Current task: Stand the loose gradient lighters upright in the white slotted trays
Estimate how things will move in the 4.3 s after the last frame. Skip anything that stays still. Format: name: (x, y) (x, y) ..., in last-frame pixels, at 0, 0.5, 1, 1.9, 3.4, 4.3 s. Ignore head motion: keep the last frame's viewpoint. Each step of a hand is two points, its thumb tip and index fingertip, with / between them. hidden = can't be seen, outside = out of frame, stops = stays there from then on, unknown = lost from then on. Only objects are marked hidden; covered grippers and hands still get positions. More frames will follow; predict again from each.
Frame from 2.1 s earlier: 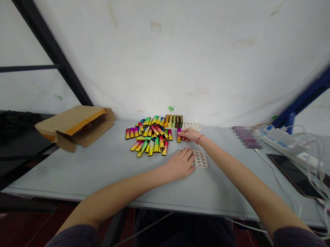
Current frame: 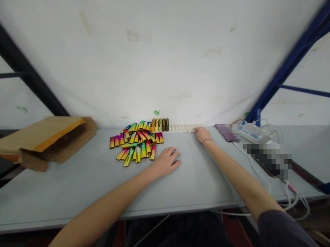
white slotted tray: (194, 128) (196, 129) (196, 129) (196, 129) (197, 130) (199, 137)
purple and gold gradient lighter: (161, 138) (161, 138) (161, 138) (161, 138) (164, 137) (170, 140)
left hand: (179, 161)/(181, 156) (179, 160)/(176, 150) (178, 161)/(176, 150) (178, 161)/(176, 150) (165, 142)/(166, 142) (170, 142)/(168, 142)
right hand: (195, 131)/(194, 131) (179, 156)/(179, 147) (181, 156)/(179, 147) (181, 157)/(179, 147) (196, 138)/(198, 135) (199, 143)/(201, 137)

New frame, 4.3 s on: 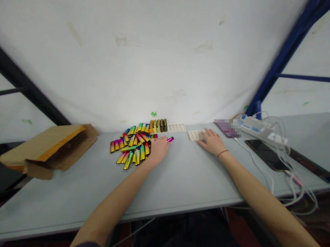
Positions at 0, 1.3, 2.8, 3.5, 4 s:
white slotted tray: (198, 135) (192, 139) (188, 143) (191, 147) (190, 147)
purple and gold gradient lighter: (170, 140) (168, 149) (170, 144) (192, 134) (194, 136)
left hand: (169, 142)/(167, 142) (169, 142)/(170, 149) (174, 142)/(170, 141) (194, 135)/(194, 133) (196, 137)/(196, 135)
right hand: (199, 141)/(201, 134) (193, 146)/(193, 138) (191, 149)/(190, 140) (192, 154)/(193, 143) (191, 154)/(192, 142)

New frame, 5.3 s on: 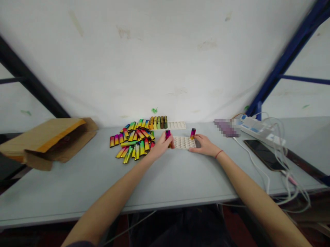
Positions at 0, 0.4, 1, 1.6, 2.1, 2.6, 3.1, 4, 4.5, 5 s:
purple and gold gradient lighter: (168, 136) (164, 143) (163, 144) (168, 142) (191, 133) stops
left hand: (174, 135)/(171, 137) (164, 134)/(166, 145) (161, 136)/(165, 145) (167, 133)/(171, 140) (192, 133)/(194, 130) (193, 135)/(194, 131) (153, 140)/(151, 143) (165, 129)/(169, 138) (161, 136)/(164, 143) (160, 135)/(163, 143)

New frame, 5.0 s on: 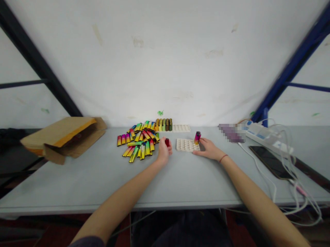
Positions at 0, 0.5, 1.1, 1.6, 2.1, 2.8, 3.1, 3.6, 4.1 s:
red and gold gradient lighter: (167, 143) (174, 140) (196, 140) stops
green and gold gradient lighter: hidden hidden hidden hidden hidden (141, 129) (159, 135) (166, 141) (168, 144)
left hand: (165, 137)/(168, 144) (172, 132)/(174, 137) (196, 141)/(198, 138) (188, 143)/(188, 138) (141, 140)/(136, 140) (143, 128)/(142, 131) (159, 125)/(162, 129) (163, 134)/(166, 143) (166, 139)/(169, 144)

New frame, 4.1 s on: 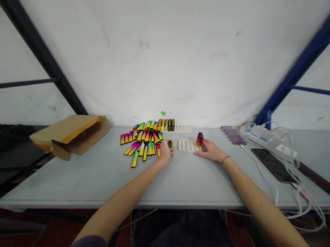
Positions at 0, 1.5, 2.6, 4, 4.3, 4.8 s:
green and gold gradient lighter: (170, 144) (199, 143) stops
left hand: (168, 139)/(171, 143) (200, 142)/(203, 140) (162, 146)/(153, 144) (176, 131)/(179, 136) (174, 128)/(178, 136) (170, 134)/(173, 141)

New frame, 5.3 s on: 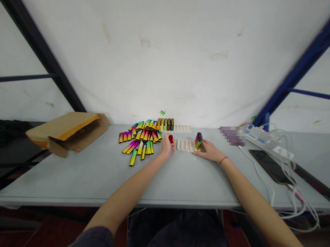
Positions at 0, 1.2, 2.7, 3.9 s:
white slotted tray: (188, 145) (181, 144) (182, 145) (179, 143)
red and gold gradient lighter: (171, 139) (185, 141) (189, 143) (189, 143)
left hand: (169, 133)/(172, 141) (186, 142)/(186, 138) (182, 138)/(183, 131) (160, 125)/(158, 127)
right hand: (193, 153)/(196, 146) (184, 150)/(185, 141) stops

